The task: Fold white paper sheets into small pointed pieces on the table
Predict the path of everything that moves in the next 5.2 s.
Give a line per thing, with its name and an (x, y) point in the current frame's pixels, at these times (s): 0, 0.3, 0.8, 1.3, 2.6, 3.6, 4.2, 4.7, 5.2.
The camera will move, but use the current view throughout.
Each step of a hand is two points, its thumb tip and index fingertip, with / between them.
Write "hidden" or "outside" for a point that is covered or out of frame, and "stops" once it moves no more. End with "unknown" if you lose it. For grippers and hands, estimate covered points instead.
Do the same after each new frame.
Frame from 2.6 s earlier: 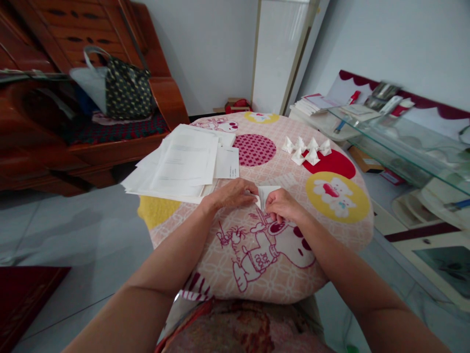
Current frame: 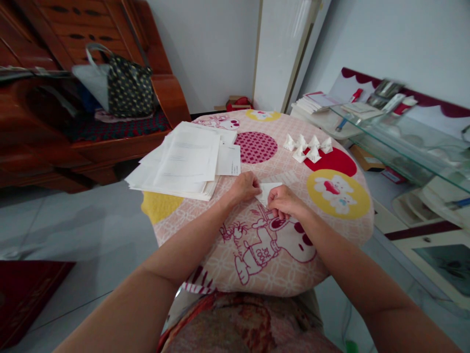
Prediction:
left hand: (256, 191)/(257, 192) (256, 191)/(257, 193) (257, 192)/(258, 193) (257, 192)/(258, 193) (257, 191)/(257, 192) (251, 185)/(260, 185) (259, 197)/(258, 201) (261, 200)/(259, 203) unknown
right hand: (269, 209)/(269, 207) (269, 209)/(269, 207) (271, 207)/(265, 206) (270, 205)/(267, 210) (269, 205)/(263, 212) (266, 206)/(261, 212) (267, 207)/(263, 209) (281, 203)/(276, 208) (274, 192)/(274, 196)

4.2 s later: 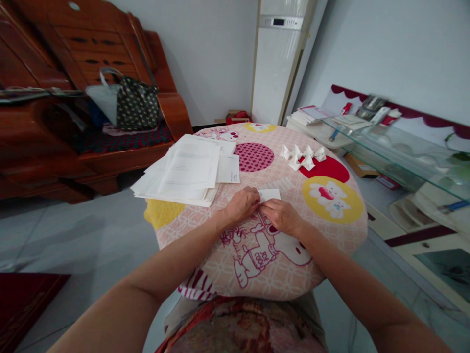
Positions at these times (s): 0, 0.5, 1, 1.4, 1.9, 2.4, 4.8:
right hand: (265, 213)/(261, 215) (278, 208)/(274, 213) (271, 198)/(272, 202) (264, 196)/(266, 200) (265, 196)/(265, 200) (266, 197)/(266, 199) (272, 198)/(269, 191)

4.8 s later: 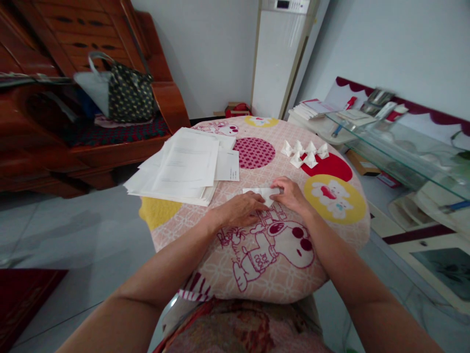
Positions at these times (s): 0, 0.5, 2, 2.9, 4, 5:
right hand: (272, 196)/(269, 189) (271, 194)/(269, 190) (274, 189)/(272, 188) (280, 191)/(277, 190) (282, 189)/(276, 189) (270, 194)/(265, 191)

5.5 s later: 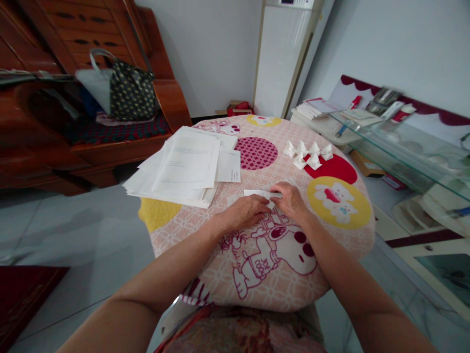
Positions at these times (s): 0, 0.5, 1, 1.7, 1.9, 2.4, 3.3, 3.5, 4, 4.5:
small folded white paper: (265, 196) (267, 198) (267, 197) (267, 186) (264, 186) (265, 187) (268, 193) (268, 195) stops
left hand: (263, 215)/(269, 219) (262, 217)/(269, 215) (261, 217)/(268, 217) (261, 191)/(255, 178) (266, 193)/(263, 197) (262, 194)/(261, 193) (264, 200)/(262, 201) (262, 202)/(260, 204) (262, 203)/(257, 209) (261, 214)/(264, 217)
right hand: (273, 198)/(269, 196) (272, 198)/(268, 196) (272, 198)/(268, 191) (276, 185)/(279, 184) (274, 185)/(277, 184) (288, 175)/(281, 188) (277, 192)/(275, 188) (277, 194)/(277, 191) (269, 199)/(277, 202) (270, 197)/(273, 201)

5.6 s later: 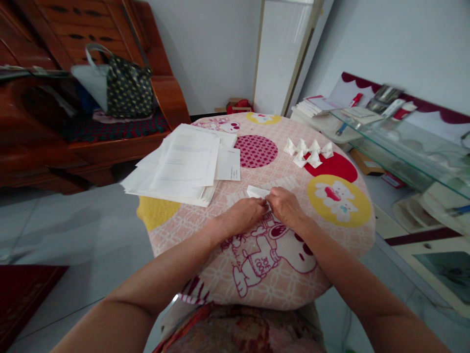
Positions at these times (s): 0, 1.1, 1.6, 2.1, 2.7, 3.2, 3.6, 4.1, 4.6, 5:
small folded white paper: (259, 193) (265, 200) (265, 200) (269, 197) (265, 196) (265, 195) (265, 198) (269, 194) (266, 196) (264, 197)
left hand: (261, 213)/(264, 216) (252, 205)/(255, 205) (255, 203)/(259, 201) (254, 202)/(257, 202) (255, 192)/(254, 186) (252, 190)/(254, 185) (256, 196)/(254, 196) (259, 191)/(259, 189) (248, 197)/(257, 198) (251, 206)/(260, 210)
right hand: (270, 200)/(268, 206) (273, 201)/(270, 205) (264, 197)/(272, 199) (284, 195)/(290, 198) (274, 194)/(280, 193) (277, 197)/(281, 191) (278, 198)/(281, 191) (282, 195)/(284, 196) (280, 201)/(275, 202) (277, 208)/(268, 212)

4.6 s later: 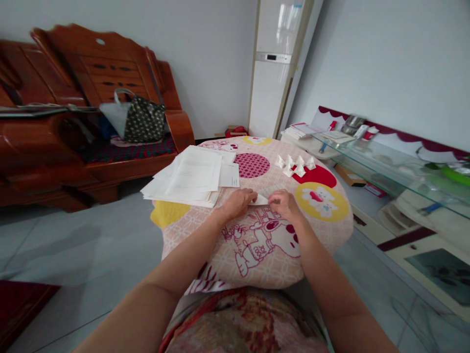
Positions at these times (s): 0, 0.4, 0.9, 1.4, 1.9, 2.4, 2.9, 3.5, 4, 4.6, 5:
left hand: (246, 202)/(254, 203) (249, 209)/(257, 213) (248, 206)/(250, 206) (246, 201)/(247, 203) (246, 202)/(246, 203) (245, 202)/(245, 203) (245, 202)/(245, 203) (248, 207)/(259, 210) (247, 207)/(258, 211) (251, 204)/(258, 205) (255, 204)/(258, 203)
right hand: (273, 204)/(269, 205) (271, 211)/(264, 215) (269, 208)/(269, 211) (270, 205)/(271, 209) (269, 204)/(270, 207) (269, 204)/(270, 207) (269, 203)/(269, 206) (264, 200)/(262, 203) (265, 208)/(264, 208) (264, 203)/(264, 204) (264, 205)/(263, 204)

